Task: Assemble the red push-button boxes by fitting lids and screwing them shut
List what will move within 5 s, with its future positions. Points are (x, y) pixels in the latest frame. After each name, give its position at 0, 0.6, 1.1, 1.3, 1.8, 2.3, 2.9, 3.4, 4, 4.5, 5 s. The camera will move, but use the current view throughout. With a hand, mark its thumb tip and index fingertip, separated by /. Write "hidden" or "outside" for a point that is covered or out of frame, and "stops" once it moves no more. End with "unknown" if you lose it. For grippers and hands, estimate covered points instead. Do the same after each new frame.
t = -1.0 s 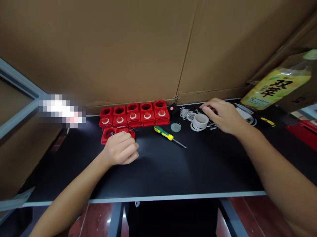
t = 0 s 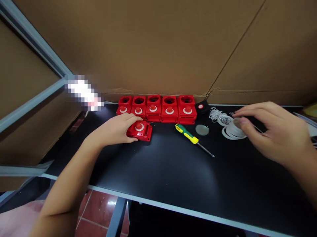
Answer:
red box lid with push button: (134, 127) (143, 131) (146, 131) (147, 128) (168, 156) (181, 156) (188, 157) (187, 156) (187, 158) (187, 157) (190, 157)
white plastic ring: hidden hidden hidden (238, 121) (232, 120) (190, 150) (186, 154) (185, 150) (184, 153) (184, 153) (186, 153)
left hand: (134, 139)/(142, 123) (151, 143)/(153, 123) (152, 140)/(153, 127) (154, 137)/(156, 124) (176, 175)/(184, 151) (179, 165)/(184, 145) (183, 167)/(184, 147) (179, 163)/(181, 144) (177, 162)/(181, 147) stops
right hand: (239, 118)/(232, 119) (230, 122)/(222, 123) (226, 128)/(231, 114) (226, 125)/(226, 117) (216, 130)/(219, 116) (184, 159)/(179, 148) (179, 168)/(179, 148) (181, 164)/(184, 146) (180, 166)/(182, 152) (189, 161)/(189, 159) (191, 159)/(191, 158)

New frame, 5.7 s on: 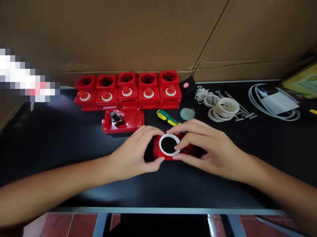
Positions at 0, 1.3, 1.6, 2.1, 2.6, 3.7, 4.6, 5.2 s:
right hand: (173, 155)/(178, 153) (174, 156)/(178, 157) (173, 156)/(178, 155) (174, 157)/(177, 157) (173, 157)/(178, 155) (177, 157)/(167, 146) (174, 156)/(166, 140) (174, 156)/(167, 139)

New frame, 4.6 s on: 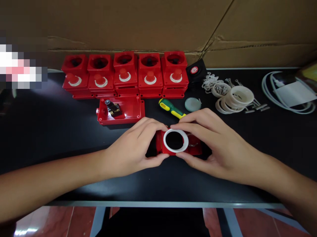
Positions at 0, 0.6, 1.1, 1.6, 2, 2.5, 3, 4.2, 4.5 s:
white plastic ring: (176, 140) (176, 140) (175, 140) (175, 140) (175, 140) (175, 140) (174, 136) (173, 131) (173, 131)
left hand: (166, 152)/(168, 135) (166, 152)/(168, 136) (166, 152)/(168, 136) (165, 152)/(168, 135) (167, 152)/(168, 135) (166, 152)/(168, 134) (166, 150)/(166, 131) (167, 148)/(163, 125) (166, 148)/(163, 124)
right hand: (177, 150)/(168, 134) (176, 151)/(170, 132) (174, 152)/(172, 133) (178, 151)/(169, 131) (176, 153)/(170, 132) (181, 148)/(175, 134) (195, 133)/(184, 132) (181, 143)/(175, 123) (180, 145)/(172, 123)

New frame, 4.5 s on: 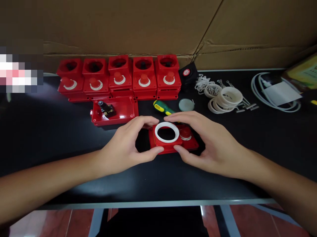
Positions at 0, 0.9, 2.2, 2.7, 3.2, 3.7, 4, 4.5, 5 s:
red box lid with push button: (173, 138) (174, 143) (173, 148) (174, 146) (174, 145) stops
white plastic ring: (167, 132) (170, 141) (169, 145) (170, 144) (170, 142) stops
left hand: (161, 149)/(158, 125) (162, 153)/(164, 136) (160, 155)/(164, 138) (162, 156)/(164, 138) (163, 155)/(164, 137) (163, 154)/(164, 137) (162, 154)/(164, 137) (162, 153)/(166, 135) (163, 154)/(165, 134)
right hand: (175, 145)/(166, 124) (172, 151)/(163, 130) (170, 157)/(165, 143) (170, 155)/(167, 140) (177, 150)/(170, 137) (174, 148)/(170, 135) (179, 146)/(170, 132) (182, 143)/(173, 137) (181, 144)/(167, 131)

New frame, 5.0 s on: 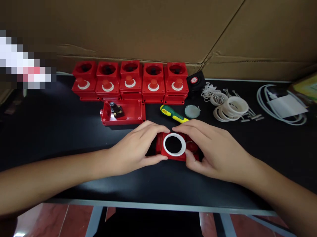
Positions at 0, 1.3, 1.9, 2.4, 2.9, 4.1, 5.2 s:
red box lid with push button: (178, 147) (177, 147) (177, 147) (177, 149) (176, 149) (171, 155) (171, 149)
white plastic ring: (174, 144) (174, 145) (174, 145) (174, 146) (173, 145) (168, 152) (165, 145)
left hand: (168, 156)/(170, 137) (166, 157)/(169, 135) (163, 154)/(168, 136) (164, 156)/(168, 137) (164, 154)/(167, 138) (168, 165)/(156, 150) (110, 124)/(109, 109)
right hand: (185, 148)/(173, 135) (178, 152)/(175, 139) (180, 153)/(167, 140) (183, 154)/(167, 135) (177, 153)/(168, 133) (168, 163)/(161, 150) (192, 119)/(183, 114)

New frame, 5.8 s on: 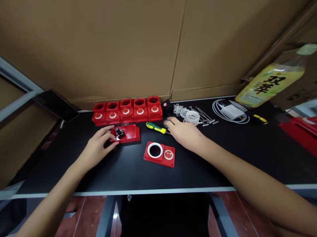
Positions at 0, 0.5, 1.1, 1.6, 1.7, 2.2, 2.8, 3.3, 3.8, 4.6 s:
red box lid with push button: (159, 153) (159, 153) (148, 157) (147, 166) stops
red box base with black switch: (125, 134) (141, 132) (147, 136) (151, 140) (151, 141) (153, 144) (154, 145) (154, 145) (154, 146) (151, 147)
white plastic ring: (155, 150) (155, 150) (143, 155) (143, 164) stops
small black fan with red-white sticker: (166, 105) (166, 105) (166, 105) (166, 105) (166, 105) (166, 105) (166, 106) (168, 108) (168, 112) (146, 140)
left hand: (118, 142)/(114, 142) (134, 141)/(130, 141) (135, 145)/(135, 145) (138, 152)/(140, 149) (137, 153)/(140, 150) (138, 156)/(141, 153) (140, 156)/(142, 153) (140, 157)/(142, 153) (140, 155)/(142, 153) (137, 150)/(143, 146)
right hand: (167, 136)/(167, 126) (160, 137)/(161, 132) (151, 158)/(156, 147) (172, 128)/(167, 124) (172, 129)/(167, 125) (172, 128)/(168, 125) (172, 116)/(167, 108) (170, 118)/(167, 117) (174, 114)/(172, 112) (155, 140)/(151, 141)

